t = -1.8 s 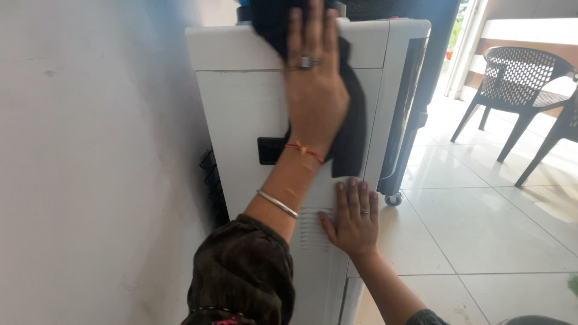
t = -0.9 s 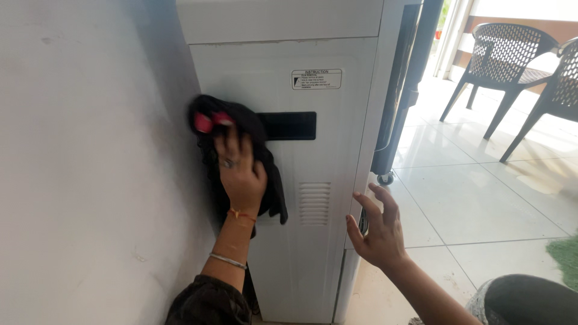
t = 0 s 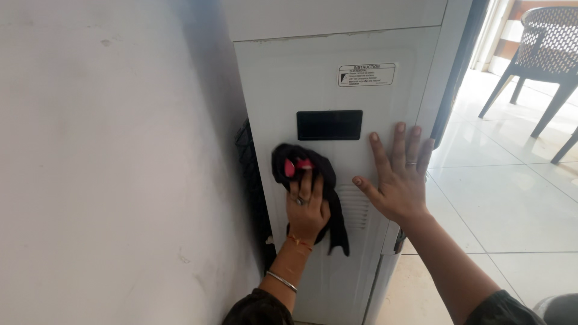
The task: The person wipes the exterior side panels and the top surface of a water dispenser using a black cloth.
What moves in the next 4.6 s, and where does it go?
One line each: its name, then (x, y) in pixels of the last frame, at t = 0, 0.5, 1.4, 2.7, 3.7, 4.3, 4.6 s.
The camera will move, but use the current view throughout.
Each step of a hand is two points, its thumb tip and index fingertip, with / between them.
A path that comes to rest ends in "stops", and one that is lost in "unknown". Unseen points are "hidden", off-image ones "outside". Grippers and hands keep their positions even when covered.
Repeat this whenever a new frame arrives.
black cloth with red patch: (307, 176) (264, 49) (406, 74) (372, 221) (359, 232) (373, 217) (370, 215)
left hand: (318, 193)/(320, 174) (272, 77)/(274, 29) (415, 107)/(431, 72) (368, 242)/(373, 236) (335, 173)/(331, 174) (335, 178)/(330, 176) (341, 175)/(333, 179)
right hand: (356, 181)/(376, 135) (354, 182)/(373, 135) (452, 179)/(462, 140) (380, 205)/(392, 195) (368, 207)/(385, 195) (385, 186)/(415, 178) (377, 184)/(403, 172)

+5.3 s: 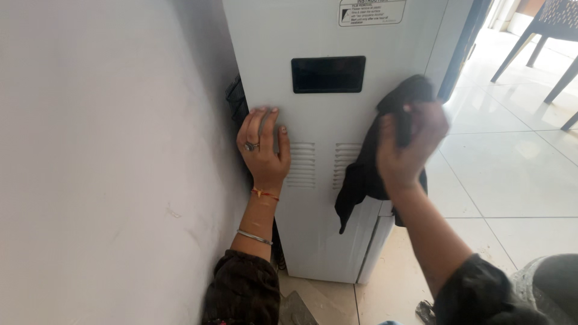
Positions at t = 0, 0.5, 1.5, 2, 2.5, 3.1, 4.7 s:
black cloth with red patch: (375, 149) (349, 200) (320, 272) (366, 86) (366, 77) (275, 80) (381, 49)
left hand: (282, 125)/(276, 110) (316, 123)/(312, 94) (300, 126)/(288, 92) (297, 130)/(274, 94) (296, 127)/(278, 102) (260, 143)/(242, 115) (293, 126)/(256, 98)
right hand: (385, 123)/(415, 110) (345, 198)/(337, 191) (338, 285)/(311, 277) (384, 121)/(374, 92) (353, 120)/(345, 88) (277, 103)/(244, 95) outside

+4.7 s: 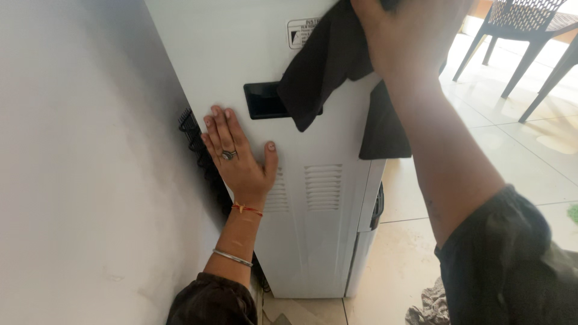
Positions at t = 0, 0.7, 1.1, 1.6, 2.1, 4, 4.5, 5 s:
black cloth with red patch: (348, 59) (346, 189) (327, 70) (319, 238) (350, 87) outside outside outside
left hand: (268, 141)/(227, 114) (261, 153)/(229, 124) (261, 182)/(241, 149) (287, 179)/(274, 139) (304, 182)/(258, 142) outside outside outside
right hand: (353, 9)/outside (332, 210)/(347, 180) (273, 91)/(299, 32) (289, 246)/(274, 231) (353, 122)/(364, 79) outside outside outside

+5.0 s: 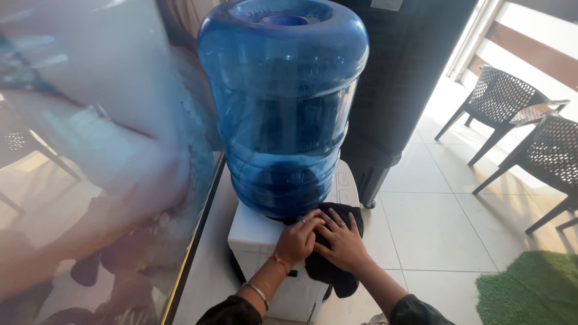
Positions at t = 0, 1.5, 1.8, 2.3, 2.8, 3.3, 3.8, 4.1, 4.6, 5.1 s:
black cloth with red patch: (336, 244) (337, 228) (339, 228) (320, 252) (247, 239) (264, 247) (340, 218) (343, 185) (337, 185) (332, 185)
left hand: (314, 229)/(321, 221) (339, 238)/(334, 200) (338, 240)/(337, 204) (307, 238)/(305, 240) (245, 223)/(231, 229) (323, 253)/(320, 241) (349, 233)/(349, 201) (344, 236)/(341, 204) (347, 232)/(344, 212) (364, 209)/(362, 200)
right hand: (315, 246)/(316, 225) (323, 196)/(321, 183) (324, 228)/(332, 208) (274, 264)/(278, 251) (221, 251)/(220, 238) (283, 280)/(277, 266) (326, 234)/(331, 211) (320, 205)/(324, 185) (313, 178)/(315, 166) (327, 218)/(321, 199)

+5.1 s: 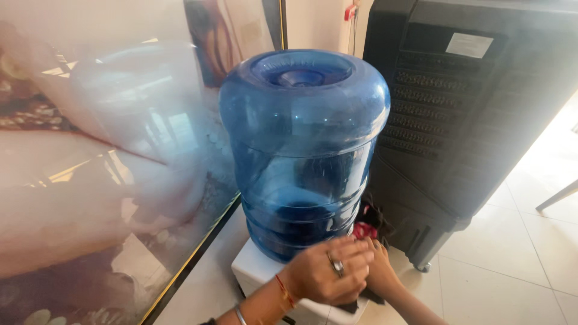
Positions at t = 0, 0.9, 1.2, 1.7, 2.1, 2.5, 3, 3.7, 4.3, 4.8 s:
black cloth with red patch: (368, 230) (287, 181) (292, 181) (317, 85) (367, 68) (359, 240) (391, 194) (358, 258) (338, 277) (356, 250)
left hand: (363, 280)/(363, 268) (256, 67)/(284, 83) (239, 71)/(277, 85) (235, 83)/(272, 78) (254, 89)/(280, 86) (271, 87)/(286, 82) (278, 98)/(287, 85) (269, 83)/(283, 86) (280, 102)/(284, 88) (285, 101)/(290, 87)
right hand: (354, 265)/(351, 242) (258, 186)/(257, 148) (263, 175)/(273, 135) (294, 78)/(293, 59) (361, 50)/(347, 34) (323, 253)/(360, 232) (348, 196)/(381, 173) (345, 235)/(354, 221) (365, 212)/(352, 210) (335, 146)/(330, 144)

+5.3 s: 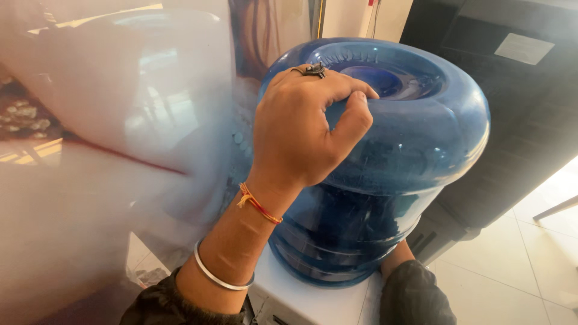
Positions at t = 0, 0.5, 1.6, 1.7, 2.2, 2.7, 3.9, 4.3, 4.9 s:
black cloth with red patch: (384, 277) (384, 279) (377, 308) (386, 290) (317, 249) (282, 234) (265, 252) (263, 236) (298, 215)
left hand: (361, 97)/(369, 99) (360, 102)/(370, 104) (353, 119)/(366, 107) (353, 121)/(366, 108) (311, 196)/(319, 162) (310, 269)/(261, 222) (255, 171)/(264, 156) (260, 185)/(267, 168) (371, 240)/(392, 231)
right hand: (352, 184)/(355, 169) (320, 270)/(364, 252) (349, 289)/(371, 258) (365, 273)/(390, 243) (283, 262)/(282, 253) (299, 296)/(289, 274) (396, 170)/(408, 110) (402, 147)/(411, 101) (435, 160)/(423, 103)

